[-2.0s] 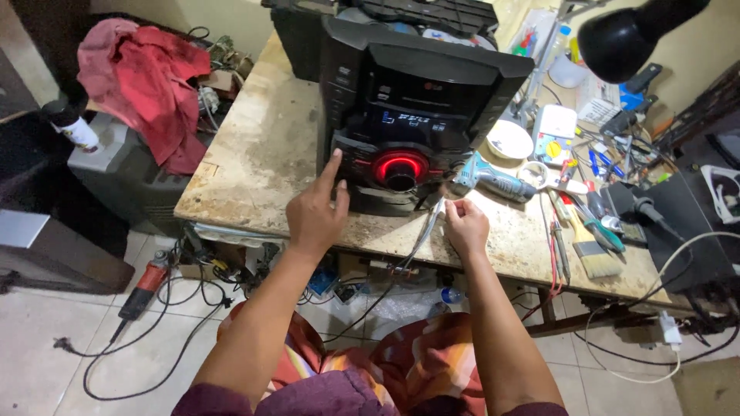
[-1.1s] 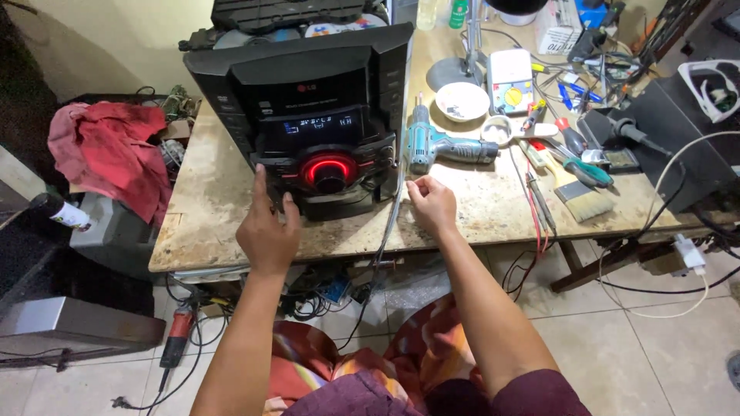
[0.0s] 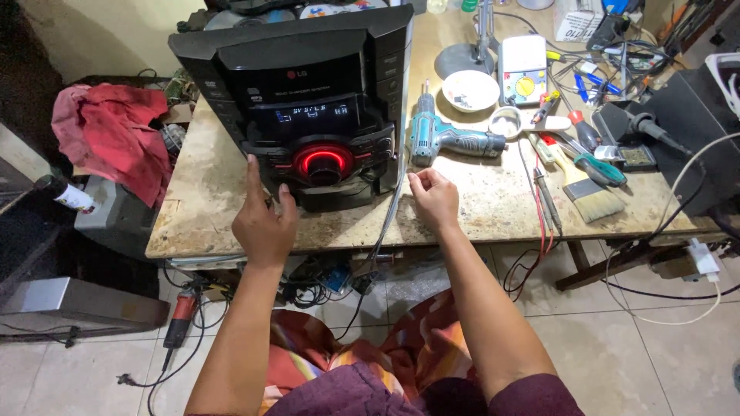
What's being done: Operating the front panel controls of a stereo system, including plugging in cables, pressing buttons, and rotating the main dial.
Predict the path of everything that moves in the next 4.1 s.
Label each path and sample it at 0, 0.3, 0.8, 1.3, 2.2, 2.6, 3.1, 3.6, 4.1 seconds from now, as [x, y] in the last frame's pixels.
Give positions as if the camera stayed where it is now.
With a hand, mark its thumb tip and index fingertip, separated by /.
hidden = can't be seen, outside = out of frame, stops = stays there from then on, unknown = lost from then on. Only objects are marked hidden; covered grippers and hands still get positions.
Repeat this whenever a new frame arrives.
left hand: [281, 188]/[248, 155] [280, 187]/[248, 155] [266, 192]/[243, 159] [279, 196]/[257, 161] [271, 199]/[252, 166] [271, 201]/[253, 168] [275, 205]/[255, 173] stops

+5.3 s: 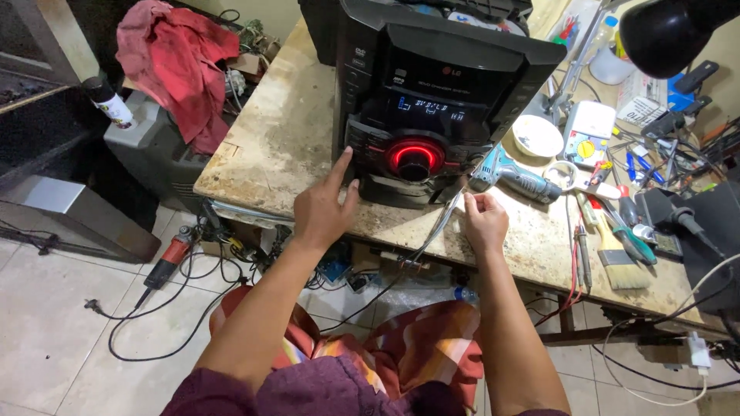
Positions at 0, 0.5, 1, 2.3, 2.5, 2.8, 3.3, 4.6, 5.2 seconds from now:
left hand: [353, 181]/[350, 146] [358, 178]/[344, 149] [371, 181]/[348, 148] [365, 184]/[341, 148] [364, 184]/[341, 149] [367, 186]/[348, 152] [365, 186]/[347, 151] [366, 187]/[369, 160] [360, 188]/[364, 160]

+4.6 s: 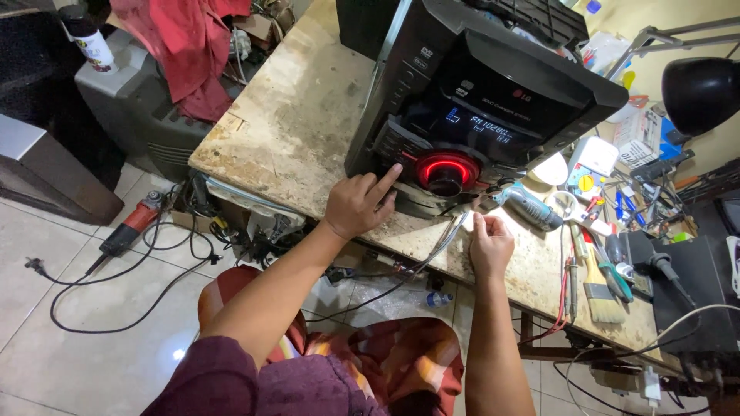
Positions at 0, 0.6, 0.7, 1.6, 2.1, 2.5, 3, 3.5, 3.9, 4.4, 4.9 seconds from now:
right hand: [475, 216]/[473, 224] [480, 217]/[479, 225] [486, 221]/[484, 225] [355, 234]/[379, 198] [474, 239]/[489, 231] [493, 235]/[506, 234] [493, 236]/[502, 234] [494, 236]/[500, 234] stops

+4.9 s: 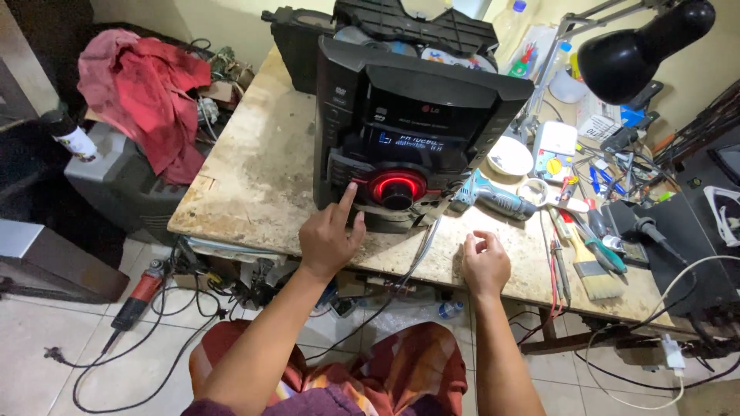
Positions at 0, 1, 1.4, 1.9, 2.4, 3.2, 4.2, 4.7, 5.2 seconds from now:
left hand: [357, 213]/[356, 182] [361, 213]/[353, 178] [352, 212]/[341, 176] [343, 214]/[331, 180] [346, 213]/[338, 180] stops

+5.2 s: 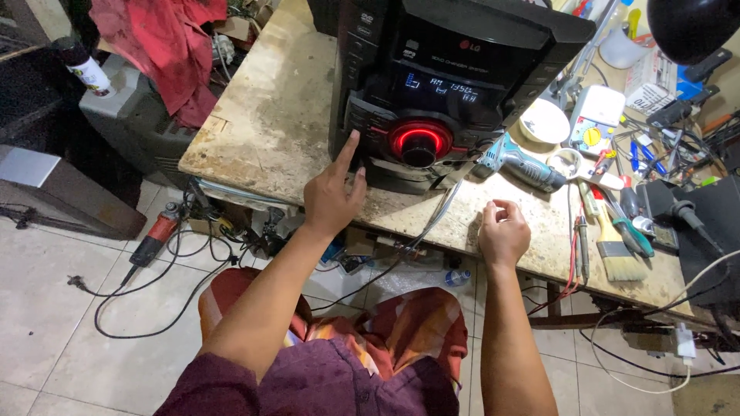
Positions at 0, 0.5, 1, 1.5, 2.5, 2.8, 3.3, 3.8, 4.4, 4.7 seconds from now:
left hand: [358, 167]/[356, 128] [357, 172]/[353, 133] [350, 176]/[343, 136] [355, 172]/[351, 133] stops

